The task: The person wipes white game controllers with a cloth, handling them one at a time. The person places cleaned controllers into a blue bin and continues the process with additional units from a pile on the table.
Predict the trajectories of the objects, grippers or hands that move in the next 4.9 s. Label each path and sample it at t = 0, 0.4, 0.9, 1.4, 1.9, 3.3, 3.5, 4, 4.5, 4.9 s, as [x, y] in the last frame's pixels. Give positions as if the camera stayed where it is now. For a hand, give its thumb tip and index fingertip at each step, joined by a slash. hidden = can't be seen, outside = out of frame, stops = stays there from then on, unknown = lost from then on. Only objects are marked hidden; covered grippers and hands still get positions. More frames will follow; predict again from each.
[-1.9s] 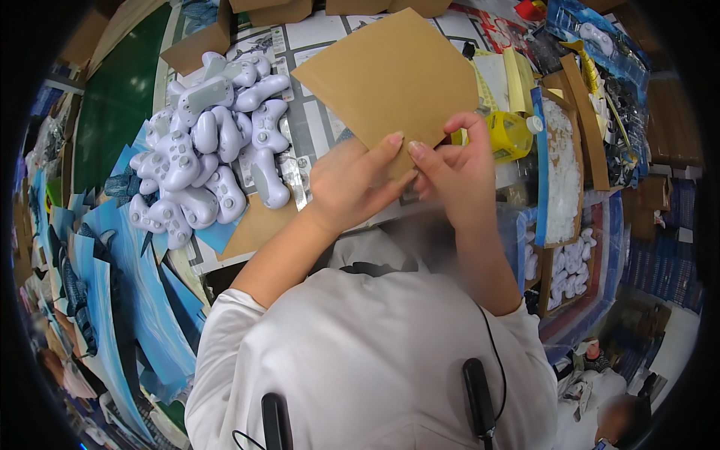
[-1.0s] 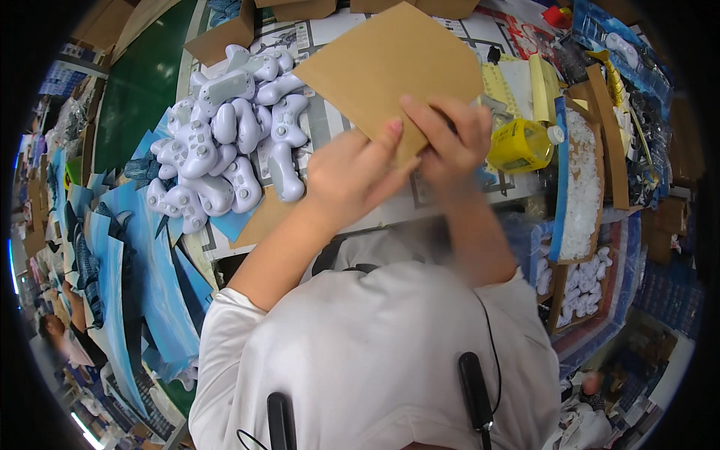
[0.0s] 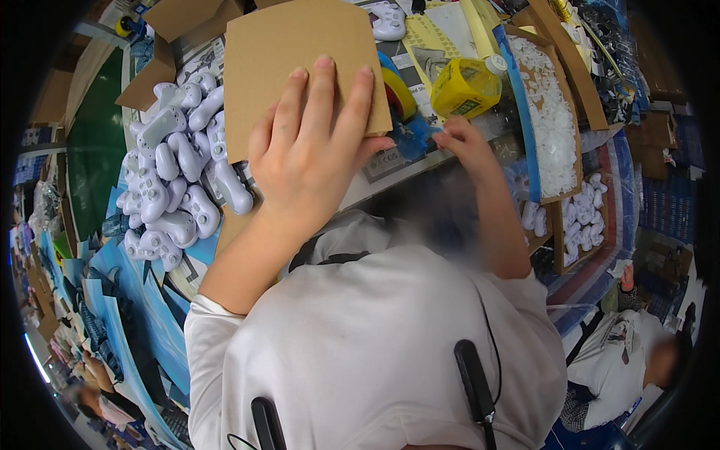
cardboard insert with blue ocean print and toy shark: [306, 79] [299, 75] [304, 70] [296, 71] [303, 71] [275, 72] [272, 63] [205, 84] [300, 84] [290, 103]
left hand: [383, 134]/[363, 78] [344, 134]/[346, 85] [341, 142]/[371, 105] [330, 129]/[353, 71] [352, 69]/[376, 27] [337, 79]/[332, 19] [357, 92]/[343, 18] [134, 158]/[104, 165] [289, 58]/outside [350, 89]/[338, 44]
right hand: [435, 136]/[436, 141] [470, 129]/[468, 124] [384, 121]/[420, 99] [345, 145]/[357, 126] [414, 124]/[414, 133] [358, 36]/[370, 13] [357, 27]/[346, 17] [295, 129]/[268, 140] [343, 55]/[343, 46] [378, 92]/[387, 59]

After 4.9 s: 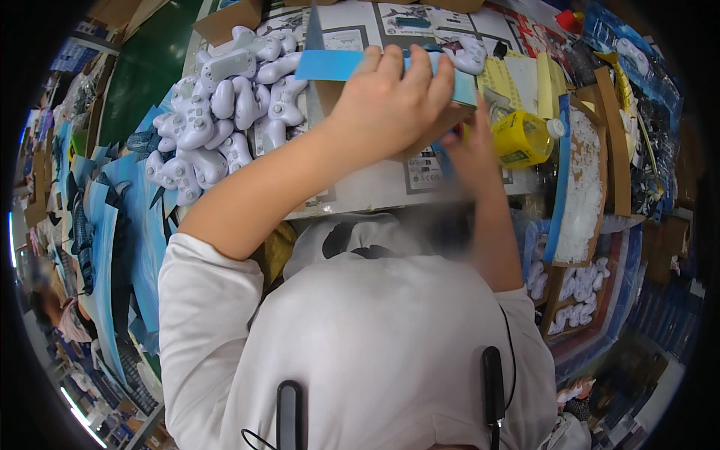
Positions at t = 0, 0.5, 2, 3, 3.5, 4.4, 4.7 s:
cardboard insert with blue ocean print and toy shark: [382, 90] [376, 93] [376, 96] [369, 99] [379, 100] [373, 102] [380, 94]
left hand: [438, 101]/[446, 60] [412, 96]/[443, 65] [440, 117]/[456, 80] [426, 91]/[441, 63] [434, 107]/[442, 84] [439, 102]/[440, 82] [423, 101]/[433, 80]
right hand: [452, 114]/[469, 89] [350, 185]/[354, 164] [471, 95]/[468, 54] [473, 189]/[478, 191] [474, 121]/[507, 84] [460, 128]/[490, 109] [465, 126]/[467, 111]

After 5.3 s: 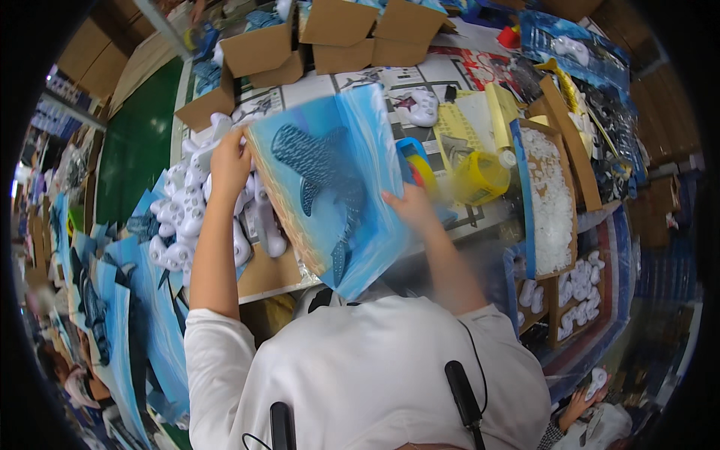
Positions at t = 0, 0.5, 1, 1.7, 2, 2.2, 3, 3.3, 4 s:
cardboard insert with blue ocean print and toy shark: [328, 189] [343, 216] [351, 217] stops
white game controller: [420, 108] [423, 110] [353, 112] [324, 143] [345, 155] [371, 148] [375, 155] [377, 154] [371, 150]
small clear plastic fastener: hidden hidden hidden hidden hidden hidden hidden [550, 173] [391, 203]
left hand: [253, 133]/[254, 120] [324, 208]/[310, 174] [351, 145]/[315, 113] [332, 153]/[316, 141] [350, 161]/[326, 140] [376, 153]/[347, 125] [369, 176]/[361, 142] [362, 176]/[355, 148] [391, 206]/[386, 212]
right hand: [382, 195]/[383, 186] [421, 100]/[437, 106] [368, 109]/[364, 112] [343, 198]/[339, 174] [435, 178]/[428, 172] [489, 183]/[486, 176] [533, 170]/[533, 169] [552, 167]/[553, 171] [394, 222]/[388, 188]

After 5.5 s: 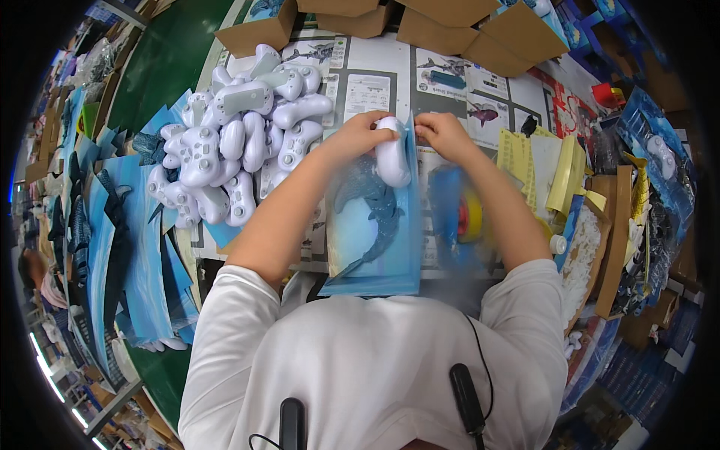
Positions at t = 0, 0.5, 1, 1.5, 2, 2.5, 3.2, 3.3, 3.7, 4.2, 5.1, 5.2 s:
cardboard insert with blue ocean print and toy shark: [374, 214] [374, 214] [374, 214] [374, 214] [374, 214] [374, 214] [374, 214] [374, 214] [374, 214] [348, 199] [373, 210] [361, 213]
small clear plastic fastener: hidden hidden hidden hidden hidden hidden hidden hidden hidden hidden [591, 277] [551, 254]
left hand: [392, 136]/[395, 121] [396, 144]/[396, 128] [402, 143]/[386, 129] [399, 143]/[385, 123] [399, 142]/[383, 126] [396, 141]/[383, 125] [395, 144]/[384, 127] [396, 144]/[384, 126] [408, 131]/[390, 111] [399, 266]/[407, 257] [427, 264]/[437, 255] [444, 269]/[446, 261]
right hand: [416, 129]/[411, 129] [415, 136]/[411, 136] [400, 128]/[399, 136] [402, 128]/[400, 135] [396, 124]/[398, 137] [396, 128]/[396, 129] [400, 133]/[398, 136] [396, 127]/[396, 137] [419, 147]/[425, 145] [564, 275]/[565, 276] [587, 280]/[588, 279] [558, 264]/[557, 261]

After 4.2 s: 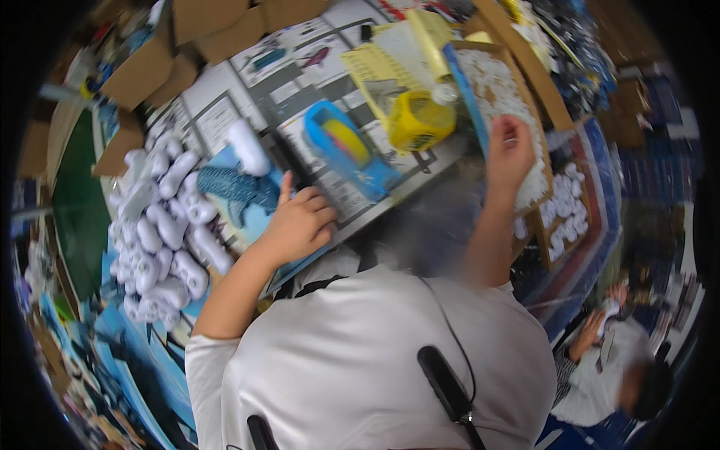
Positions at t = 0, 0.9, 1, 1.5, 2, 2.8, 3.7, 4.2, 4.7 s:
white game controller: [248, 148] [248, 148] [248, 148] [248, 148] [258, 141] [259, 146] [262, 147] [273, 132] [268, 132]
small clear plastic fastener: hidden [526, 105] [452, 112] [283, 178] [299, 155] [292, 151] hidden hidden hidden
left hand: [328, 228]/[330, 216] [332, 208]/[335, 195] [340, 200]/[343, 192] [287, 185]/[295, 198] [265, 133]/[236, 130] [255, 127]/[238, 125] [270, 137]/[241, 130] [288, 122]/[257, 117] [280, 124]/[251, 123]
right hand: [489, 121]/[493, 122] [524, 110]/[525, 110] [466, 114]/[465, 112] [298, 202]/[281, 175] [300, 152]/[300, 151] [291, 154]/[290, 151] [275, 152]/[289, 159] [305, 130]/[302, 126] [301, 136]/[297, 129]

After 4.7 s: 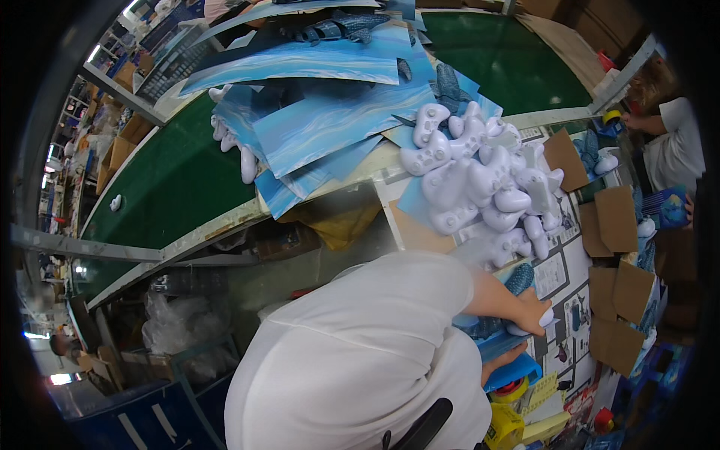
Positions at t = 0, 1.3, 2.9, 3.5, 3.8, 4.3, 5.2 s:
cardboard insert with blue ocean print and toy shark: [501, 315] [537, 324] [658, 389] hidden hidden hidden hidden
white game controller: [534, 322] [573, 327] hidden hidden hidden hidden hidden
white game controller: hidden hidden hidden hidden hidden [193, 173] [211, 104]
white game controller: [248, 164] [248, 164] [248, 164] [248, 164] [248, 164] [234, 140] [244, 74]
left hand: [538, 335]/[543, 303] [566, 344]/[585, 306] outside [247, 191]/[239, 178] [278, 156]/[257, 149] [192, 171]/[198, 166] [204, 103]/[223, 94]
right hand: [518, 338]/[522, 331] [524, 351]/[531, 354] [672, 356]/[671, 359] [365, 89]/[365, 86] [215, 154]/[222, 145] [220, 148]/[227, 134] [229, 74]/[244, 72]

